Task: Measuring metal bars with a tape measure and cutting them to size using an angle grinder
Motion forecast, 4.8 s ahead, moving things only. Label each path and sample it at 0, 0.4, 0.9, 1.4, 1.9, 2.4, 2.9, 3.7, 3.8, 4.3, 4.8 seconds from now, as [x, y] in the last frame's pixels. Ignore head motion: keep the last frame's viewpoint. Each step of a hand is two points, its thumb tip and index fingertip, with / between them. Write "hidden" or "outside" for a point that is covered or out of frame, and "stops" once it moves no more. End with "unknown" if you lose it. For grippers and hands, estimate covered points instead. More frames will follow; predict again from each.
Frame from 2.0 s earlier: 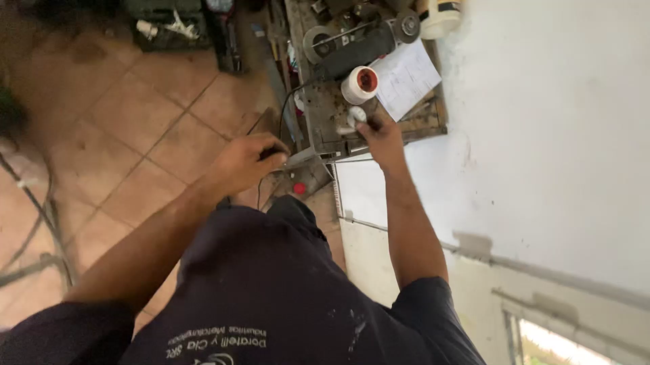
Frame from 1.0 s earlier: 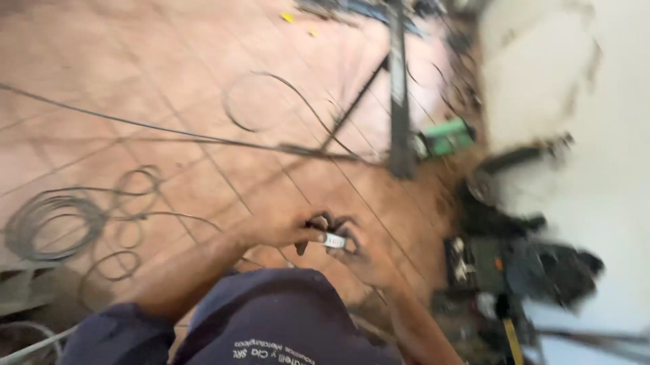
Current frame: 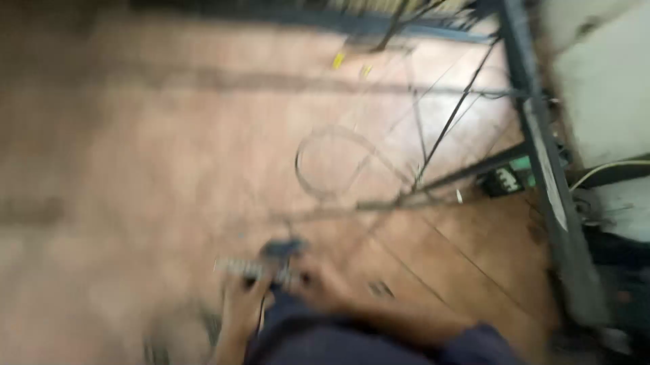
white coiled measuring tape: [283, 276] [265, 70] outside outside outside outside outside outside outside [449, 85] [595, 192]
left hand: [271, 271]/[265, 286] [141, 20]/[150, 25] outside outside outside outside outside outside outside [306, 21]/[306, 34] [472, 139]/[463, 151]
right hand: [285, 279]/[287, 283] [274, 86]/[269, 74] outside outside outside outside outside outside outside [445, 84]/[449, 94] [590, 193]/[587, 197]

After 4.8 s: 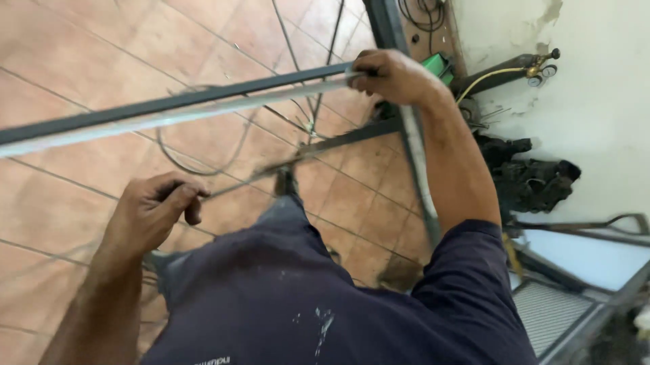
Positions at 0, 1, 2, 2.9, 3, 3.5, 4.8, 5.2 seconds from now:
white coiled measuring tape: [355, 75] [410, 49] [405, 56] [411, 53] [414, 49] [457, 100] outside outside
left hand: [194, 184]/[205, 193] [373, 95]/[366, 81] unknown
right hand: [351, 82]/[354, 83] [407, 55]/[415, 55] [405, 61]/[418, 58] [407, 60]/[420, 58] [410, 56]/[420, 54] [459, 102]/[455, 111] outside outside

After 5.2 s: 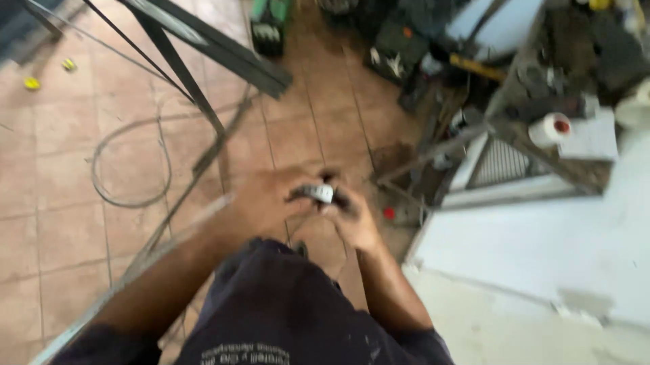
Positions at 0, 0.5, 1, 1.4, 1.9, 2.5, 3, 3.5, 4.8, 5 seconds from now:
white coiled measuring tape: [321, 194] [387, 208] [373, 213] [378, 201] [371, 201] [375, 196] [349, 183] [251, 195] [190, 288] [191, 272]
left hand: [315, 203]/[320, 182] [381, 224]/[382, 192] [373, 219]/[379, 214] [371, 210]/[379, 196] [361, 201]/[374, 192] [369, 212]/[375, 195] [340, 195]/[343, 174] [228, 214]/[224, 204] [170, 293]/[169, 292] [156, 298]/[153, 287]
right hand: [313, 209]/[324, 189] [384, 220]/[390, 204] [375, 222]/[380, 205] [364, 217]/[366, 202] [360, 211]/[378, 189] [373, 200]/[376, 192] [358, 189]/[359, 188] [267, 191]/[263, 176] [199, 277]/[203, 267] [209, 263]/[217, 272]

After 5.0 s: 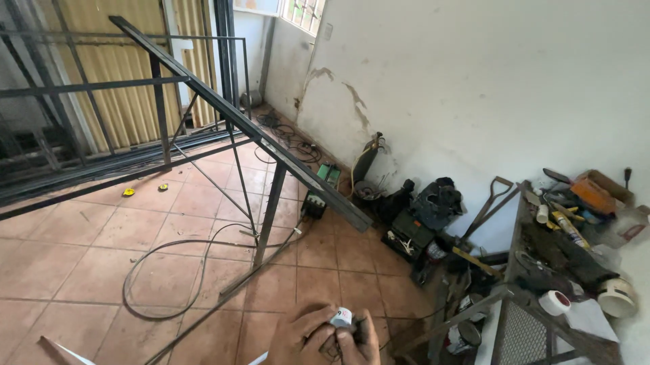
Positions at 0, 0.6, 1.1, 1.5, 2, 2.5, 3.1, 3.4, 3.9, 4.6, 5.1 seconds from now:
white coiled measuring tape: [342, 319] [349, 330] [357, 318] [358, 322] [360, 319] [356, 325] [363, 321] [364, 331] [429, 318] [525, 295] [488, 286]
left hand: [329, 325]/[335, 312] [346, 329]/[354, 318] [350, 324]/[357, 309] [351, 328]/[356, 311] [350, 325]/[355, 310] [354, 326]/[359, 316] [359, 333]/[366, 311] [361, 328]/[369, 320] [419, 314]/[430, 308] [529, 292]/[529, 284] [489, 284]/[488, 281]
right hand: [339, 326]/[346, 333] [342, 333]/[342, 328] [356, 327]/[360, 319] [362, 330]/[367, 329] [354, 327]/[362, 319] [351, 343]/[355, 329] [363, 330]/[368, 323] [359, 332]/[356, 328] [431, 327]/[427, 332] [521, 301]/[520, 304] [485, 291]/[481, 287]

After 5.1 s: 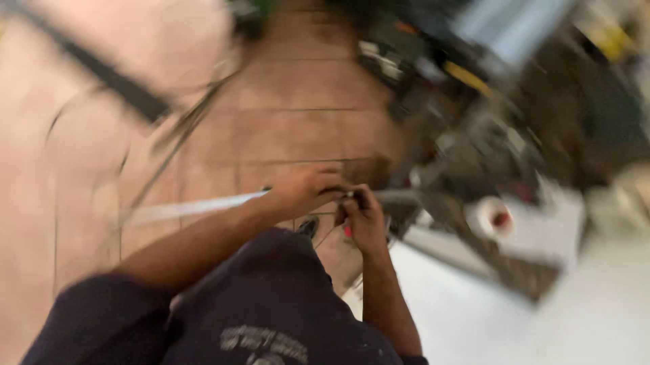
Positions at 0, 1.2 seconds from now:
white coiled measuring tape: [349, 195] outside
left hand: [347, 196]/[348, 189] outside
right hand: [344, 200]/[341, 193] [17, 247]/[15, 246]

